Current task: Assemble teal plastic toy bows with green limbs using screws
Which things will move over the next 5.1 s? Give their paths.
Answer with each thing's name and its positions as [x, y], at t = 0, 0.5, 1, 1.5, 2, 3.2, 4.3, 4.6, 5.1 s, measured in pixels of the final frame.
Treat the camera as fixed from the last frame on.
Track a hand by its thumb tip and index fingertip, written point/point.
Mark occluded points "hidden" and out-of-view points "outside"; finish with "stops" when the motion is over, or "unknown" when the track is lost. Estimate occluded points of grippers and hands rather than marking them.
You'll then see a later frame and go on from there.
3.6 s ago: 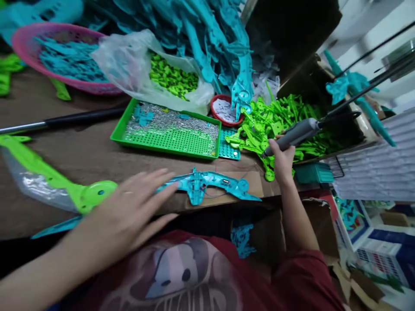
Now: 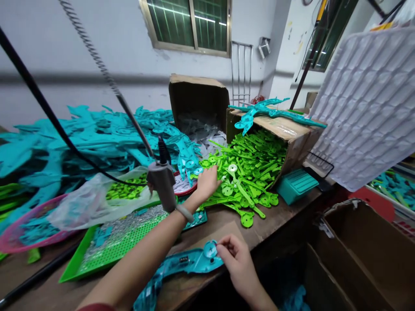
green limb half with round hub: hidden hidden [217, 190] [173, 250] [156, 308] outside [141, 245] [151, 246] [141, 253]
left hand: [222, 176]/[218, 169] [213, 170]/[210, 163] [206, 209]/[208, 212] [167, 277]/[180, 262] outside outside [115, 275]/[130, 254] [125, 272]/[139, 253] [136, 273]/[147, 267]
right hand: [213, 246]/[215, 251] [211, 256]/[212, 260] [223, 227]/[222, 227] [176, 265]/[181, 267] [164, 297]/[165, 298] outside [154, 254]/[158, 259] [153, 239]/[162, 240] outside

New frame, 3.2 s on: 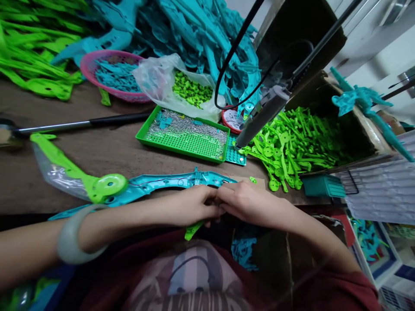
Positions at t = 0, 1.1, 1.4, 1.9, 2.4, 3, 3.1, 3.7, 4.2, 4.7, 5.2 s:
green limb half with round hub: [195, 228] [221, 152] [223, 158] [223, 159] [215, 177] [217, 184] [220, 185] [222, 183] [228, 181] stops
left hand: [223, 216]/[223, 219] [201, 162]/[210, 153] [203, 164]/[212, 157] [222, 172]/[219, 171] [220, 193]/[228, 179] [218, 203]/[232, 186] [218, 206]/[231, 188] [217, 196]/[224, 203] [220, 190]/[238, 191] [226, 187]/[227, 197] [219, 190]/[225, 196]
right hand: [219, 204]/[219, 208] [243, 168]/[242, 173] [242, 156]/[244, 160] [221, 203]/[217, 207] [215, 205]/[207, 204] [235, 199]/[227, 197] [236, 189]/[229, 189] [239, 174]/[237, 180] [241, 182]/[234, 185] [237, 182]/[234, 188] [234, 182]/[229, 184]

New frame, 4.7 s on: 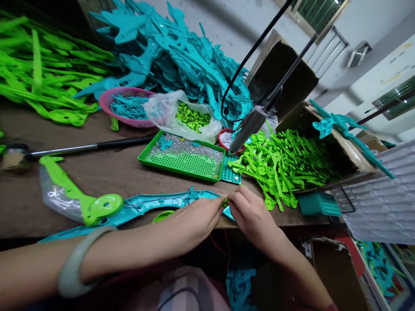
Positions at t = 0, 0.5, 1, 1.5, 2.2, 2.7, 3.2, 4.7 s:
teal toy bow body with wires: [188, 198] [188, 198] [188, 198] [188, 198] [188, 198] [202, 200] [173, 211] [177, 212]
green limb half with round hub: [224, 200] [225, 199] [229, 198] [232, 198] [232, 203] [329, 204] [244, 207] [237, 205]
left hand: [221, 206]/[222, 216] [214, 210]/[220, 216] [217, 208]/[227, 209] [218, 210]/[229, 213] [220, 213]/[233, 205] [269, 217]/[260, 177] [224, 228]/[222, 215] [213, 237]/[224, 230]
right hand: [231, 201]/[228, 207] [228, 201]/[224, 203] [231, 200]/[228, 202] [234, 201]/[232, 200] [228, 204]/[230, 200] [355, 214]/[355, 205] [261, 189]/[261, 195] [239, 213]/[234, 208]

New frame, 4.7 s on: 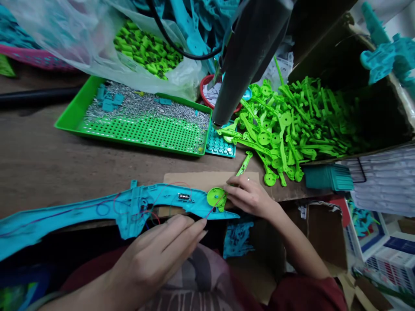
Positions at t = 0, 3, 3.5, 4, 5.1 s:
teal toy bow body with wires: [133, 207] [127, 225] [128, 200] [104, 201] [105, 212]
green limb half with round hub: [230, 185] [235, 174] [234, 173] [222, 173] [226, 181]
left hand: [190, 237]/[206, 225] [195, 181]/[195, 189] [182, 210]/[190, 203] [174, 210]/[185, 194] [218, 214]/[220, 194]
right hand: [231, 196]/[224, 191] [200, 197]/[200, 199] [218, 181]/[217, 177] unknown

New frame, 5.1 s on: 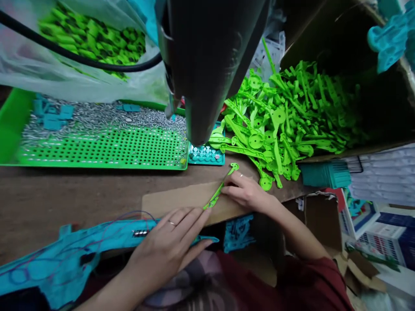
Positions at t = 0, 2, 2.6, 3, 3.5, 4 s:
teal toy bow body with wires: [65, 262] [52, 261] [56, 272] [50, 281] [44, 282] [47, 277]
green limb half with round hub: [217, 193] [217, 193] [216, 195] [212, 207] [208, 212] [207, 213]
translucent plastic blade insert: hidden hidden [251, 188] [241, 203] [219, 212] [216, 215]
left hand: [209, 235]/[211, 211] [207, 230]/[208, 213] [208, 230]/[208, 216] [212, 252]/[206, 218] [193, 257]/[196, 225] [188, 257]/[200, 233]
right hand: [227, 192]/[221, 193] [243, 43]/[240, 53] [259, 199]/[243, 186] [236, 218]/[251, 185] [206, 225]/[215, 213] [220, 216]/[226, 194]

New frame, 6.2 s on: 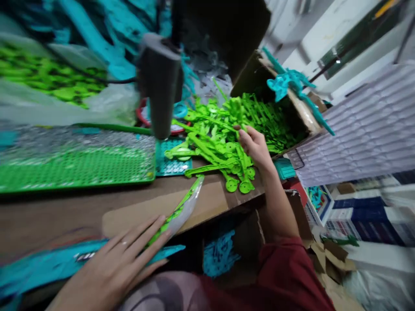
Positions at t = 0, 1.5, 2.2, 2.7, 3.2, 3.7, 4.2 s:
translucent plastic blade insert: hidden [189, 194] [179, 216] [181, 224] [178, 223] [179, 218] hidden
green limb cover with round hub: [227, 128] [166, 221] [169, 216] [174, 218] [171, 221] [166, 226] [167, 226]
right hand: [239, 133]/[233, 136] [150, 266]/[141, 226] [197, 195]/[199, 208] [212, 167]/[213, 191] unknown

